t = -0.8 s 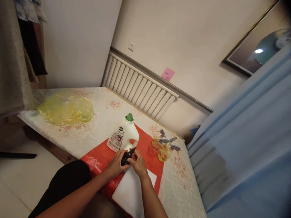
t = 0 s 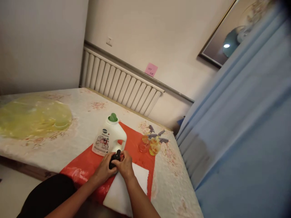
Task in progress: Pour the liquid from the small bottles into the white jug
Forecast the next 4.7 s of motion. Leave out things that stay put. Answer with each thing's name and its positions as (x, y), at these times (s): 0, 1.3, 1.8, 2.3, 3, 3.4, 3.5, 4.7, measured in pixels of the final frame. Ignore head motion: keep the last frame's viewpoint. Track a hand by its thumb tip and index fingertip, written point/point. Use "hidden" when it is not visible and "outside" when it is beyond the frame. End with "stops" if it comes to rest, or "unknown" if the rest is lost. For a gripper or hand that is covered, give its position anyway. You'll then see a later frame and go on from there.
dark green round bottle: (114, 161) (127, 156) (153, 150) (155, 153) (152, 156) stops
black pump dispenser head: (119, 153) (128, 144) (155, 142) (158, 146) stops
left hand: (116, 165)/(116, 153) (127, 161)/(124, 145) (153, 156)/(151, 145) (154, 160)/(154, 147) (136, 163)/(137, 157) (131, 181)/(136, 171) (131, 181)/(136, 171) (129, 182)/(133, 173)
right hand: (114, 160)/(117, 154) (142, 177)/(138, 174) (142, 178)/(139, 175) (142, 180)/(139, 176) (143, 178)/(138, 177) stops

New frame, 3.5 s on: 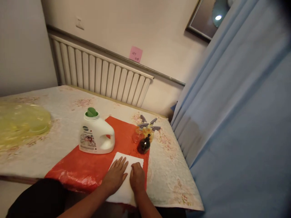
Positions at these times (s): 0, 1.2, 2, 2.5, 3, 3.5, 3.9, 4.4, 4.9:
left hand: (125, 172)/(129, 162) (122, 174)/(126, 165) (120, 167)/(121, 156) (117, 169)/(117, 153) (117, 169)/(118, 154) stops
right hand: (135, 169)/(131, 169) (135, 170)/(130, 169) (135, 169)/(133, 161) (131, 172)/(135, 155) (130, 172)/(135, 155) (130, 171)/(135, 155) (131, 172)/(135, 155) (130, 172)/(135, 155) (130, 172)/(133, 156)

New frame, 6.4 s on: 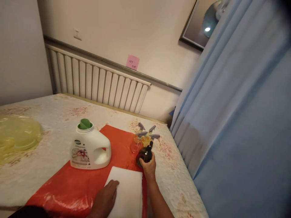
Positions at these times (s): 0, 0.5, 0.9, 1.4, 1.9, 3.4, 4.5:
dark green round bottle: (145, 157) (125, 181) (116, 199) (114, 204) (121, 205) outside outside
black pump dispenser head: (151, 145) (138, 162) (125, 176) (122, 176) (131, 178) (113, 191) (103, 177)
left hand: (115, 189)/(119, 184) (114, 177)/(125, 177) (110, 188)/(119, 185) (106, 191)/(119, 190) (111, 187)/(118, 181) (114, 215)/(125, 184) (112, 181)/(115, 164)
right hand: (141, 158)/(149, 151) (124, 189)/(133, 167) outside/(127, 177) outside/(124, 182) outside/(131, 183) outside/(120, 191) outside/(121, 193)

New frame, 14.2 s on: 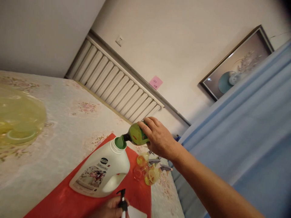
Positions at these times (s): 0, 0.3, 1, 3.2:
dark green round bottle: (139, 134) (139, 134) (140, 136) outside
black pump dispenser head: hidden hidden (123, 202) outside
right hand: (148, 137)/(137, 124) (148, 137)/(138, 124) (148, 142)/(139, 126) outside

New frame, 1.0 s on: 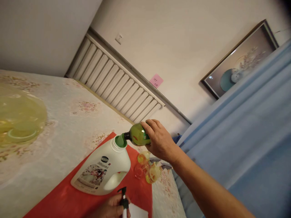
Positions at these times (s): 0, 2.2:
dark green round bottle: (140, 134) outside
black pump dispenser head: (124, 200) outside
left hand: (127, 203)/(127, 204) outside
right hand: (148, 140)/(140, 124) outside

